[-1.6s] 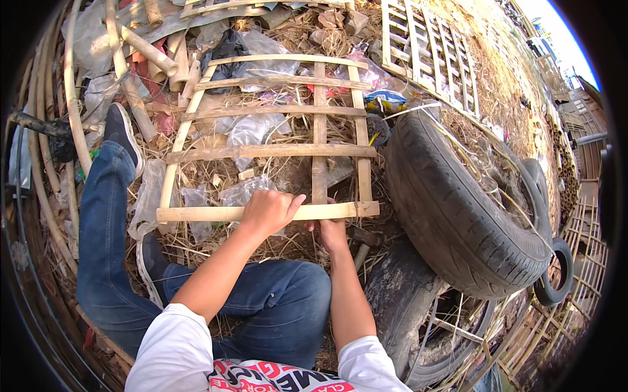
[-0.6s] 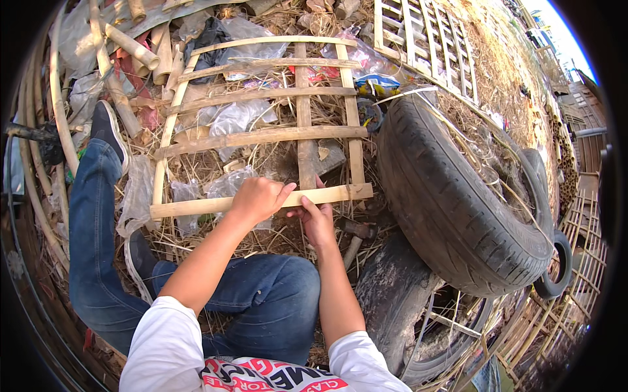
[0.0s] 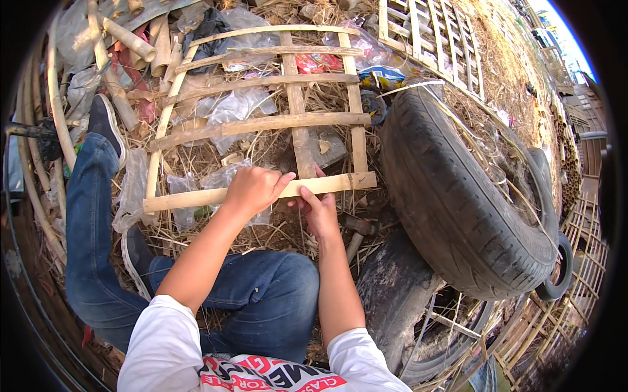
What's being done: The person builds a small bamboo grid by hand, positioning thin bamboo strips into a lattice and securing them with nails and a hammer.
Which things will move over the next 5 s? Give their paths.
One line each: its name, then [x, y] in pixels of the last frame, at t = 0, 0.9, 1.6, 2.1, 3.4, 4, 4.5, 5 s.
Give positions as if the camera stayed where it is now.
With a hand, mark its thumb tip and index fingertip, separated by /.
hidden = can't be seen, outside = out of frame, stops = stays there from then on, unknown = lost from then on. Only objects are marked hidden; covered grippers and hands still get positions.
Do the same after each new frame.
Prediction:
flat bamboo strip: [296, 104] [296, 96] [291, 99] [294, 100] [309, 104] [301, 106] stops
flat gray stone: [327, 149] [327, 149] [312, 160] [318, 169] stops
left hand: [292, 174]/[273, 186] [263, 155]/[287, 148] [260, 162]/[281, 140] [305, 163]/[295, 141] [312, 160]/[301, 153] [298, 160]/[279, 154] [259, 185]/[243, 197] [141, 167]/[137, 166]
right hand: [300, 186]/[310, 164] [314, 179]/[314, 175] [304, 187]/[306, 181] [305, 192]/[304, 186] [303, 198]/[304, 193] [304, 194]/[303, 192] [312, 191]/[310, 191] [320, 188]/[315, 188]

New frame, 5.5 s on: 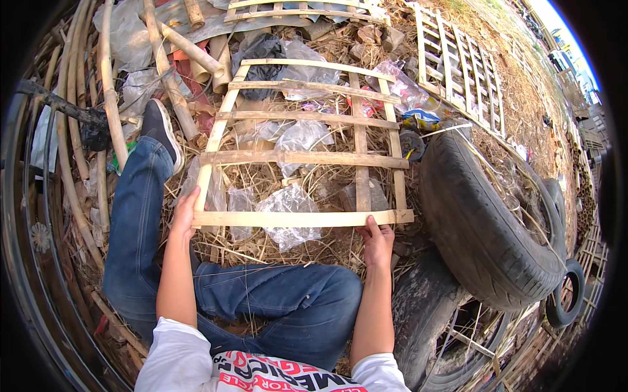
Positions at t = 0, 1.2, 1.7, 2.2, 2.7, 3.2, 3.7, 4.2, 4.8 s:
bamboo lattice frame: [306, 138] [315, 132] stops
flat bamboo strip: [360, 139] [359, 136] [357, 137] [356, 139] [355, 138] [351, 136] [353, 134] [353, 135] [348, 136]
left hand: [198, 186]/[204, 193] [195, 169]/[201, 182] [197, 173]/[199, 186] [289, 183]/[279, 177] [354, 182]/[348, 181] [346, 182]/[341, 184] [353, 175]/[345, 176] stops
right hand: [371, 215]/[368, 215] [359, 207]/[356, 205] [355, 210]/[351, 208] [355, 211]/[351, 209] [355, 214]/[351, 211] [357, 213]/[352, 213] [361, 211]/[359, 210] stops

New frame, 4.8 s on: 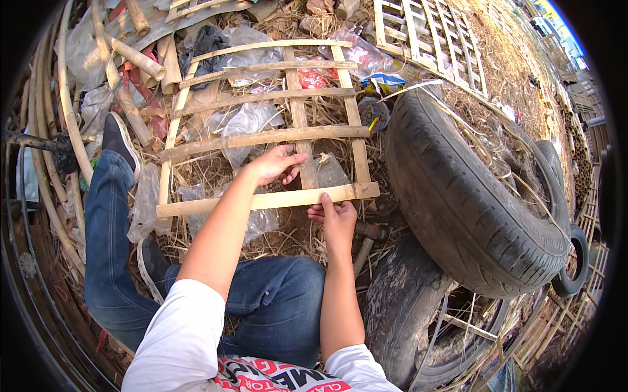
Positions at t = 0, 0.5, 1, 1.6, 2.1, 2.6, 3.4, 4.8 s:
left hand: [306, 156]/[305, 159] [310, 149]/[307, 152] [304, 182]/[292, 186] [303, 179]/[286, 194] [301, 180]/[285, 194] [296, 180]/[285, 193] [298, 180]/[286, 193] [302, 178]/[288, 192]
right hand: [325, 192]/[324, 197] [329, 186]/[327, 194] [329, 185]/[328, 196] [327, 189]/[333, 202] [305, 166]/[325, 154] [300, 163]/[316, 163] [303, 165]/[314, 166] [327, 205]/[332, 180]

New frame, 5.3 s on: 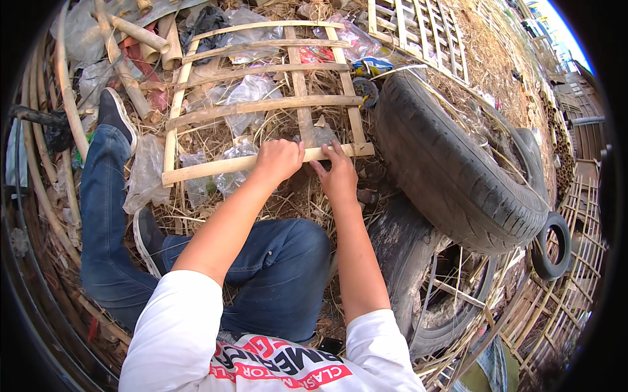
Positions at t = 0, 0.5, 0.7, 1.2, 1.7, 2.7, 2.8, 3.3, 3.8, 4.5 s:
bamboo lattice frame: [263, 87] [263, 89] [262, 88] [270, 85] [283, 86] [281, 83] [277, 82] [268, 84] stops
small metal nail: hidden hidden hidden hidden hidden hidden hidden [343, 236] [344, 155] [315, 148]
left hand: [304, 144]/[288, 158] [307, 161]/[284, 156] [294, 175]/[288, 152] [274, 162]/[282, 147] [271, 156]/[280, 141] [271, 155]/[279, 140] [272, 157]/[280, 142] [275, 162]/[282, 148] [272, 165]/[281, 150] [274, 168]/[284, 147]
right hand: [314, 164]/[325, 148] [322, 172]/[327, 147] [324, 174]/[328, 147] [327, 217]/[337, 201] [322, 319]/[325, 316] [327, 301]/[331, 295] [328, 303]/[333, 295] [339, 230]/[342, 225] [339, 156]/[342, 152] [317, 150]/[318, 145]

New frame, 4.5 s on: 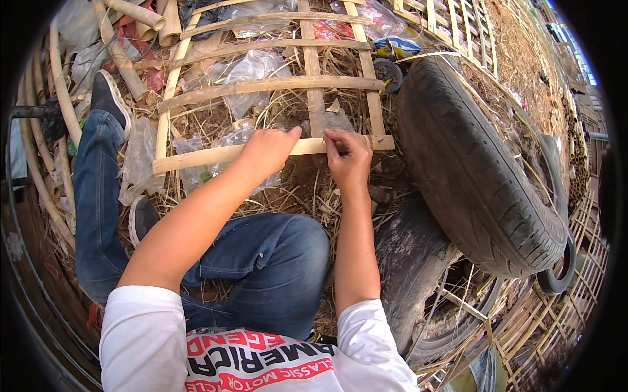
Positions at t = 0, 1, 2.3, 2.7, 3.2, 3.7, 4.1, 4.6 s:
bamboo lattice frame: [271, 65] [262, 67] [268, 65] [267, 65] [265, 67] [262, 68] stops
hammer with pale handle: [374, 206] [374, 206] [365, 221] [367, 221] [373, 219] [364, 168] [364, 166] [370, 168]
left hand: [278, 155]/[291, 132] [326, 146]/[321, 136] [332, 143]/[320, 140] [331, 142]/[319, 140] [333, 144]/[321, 140] [335, 144]/[324, 140] [335, 146]/[327, 141] [338, 145]/[331, 138]
right hand: [328, 139]/[330, 133] [333, 141]/[334, 135] [342, 249]/[360, 241] [350, 245]/[364, 238] [352, 257]/[378, 237] [359, 218]/[374, 183] [359, 218]/[371, 181] [360, 219]/[376, 184]

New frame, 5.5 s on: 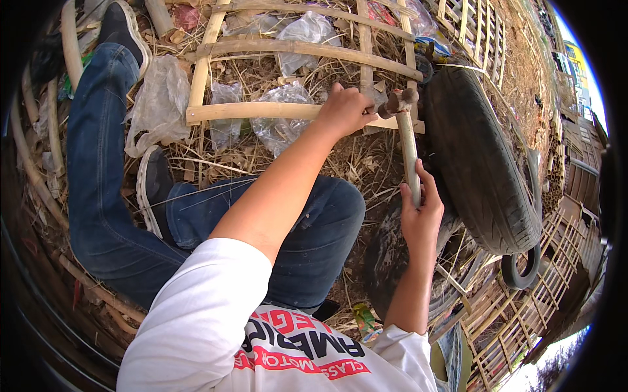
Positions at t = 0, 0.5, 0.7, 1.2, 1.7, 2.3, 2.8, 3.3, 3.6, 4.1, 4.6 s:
hammer with pale handle: [408, 144] [404, 143] [417, 144] [419, 148] [413, 156] [411, 144] [411, 146] [402, 145] [408, 145] [411, 143] [418, 146]
left hand: [374, 119]/[368, 111] [376, 120]/[369, 114] [378, 121]/[371, 116] [378, 121]/[371, 115] [367, 125]/[374, 98] [363, 128]/[370, 110] [365, 128]/[371, 110] [362, 128]/[370, 111] [364, 128]/[372, 112] stops
right hand: [407, 186]/[419, 164] [406, 184]/[416, 158] [407, 189]/[420, 165] [412, 192]/[426, 170] [408, 197]/[426, 174] [406, 186]/[420, 159] [408, 194]/[420, 166] [400, 188]/[411, 161] [406, 189]/[416, 164] [406, 189]/[416, 164] [410, 193]/[423, 167]

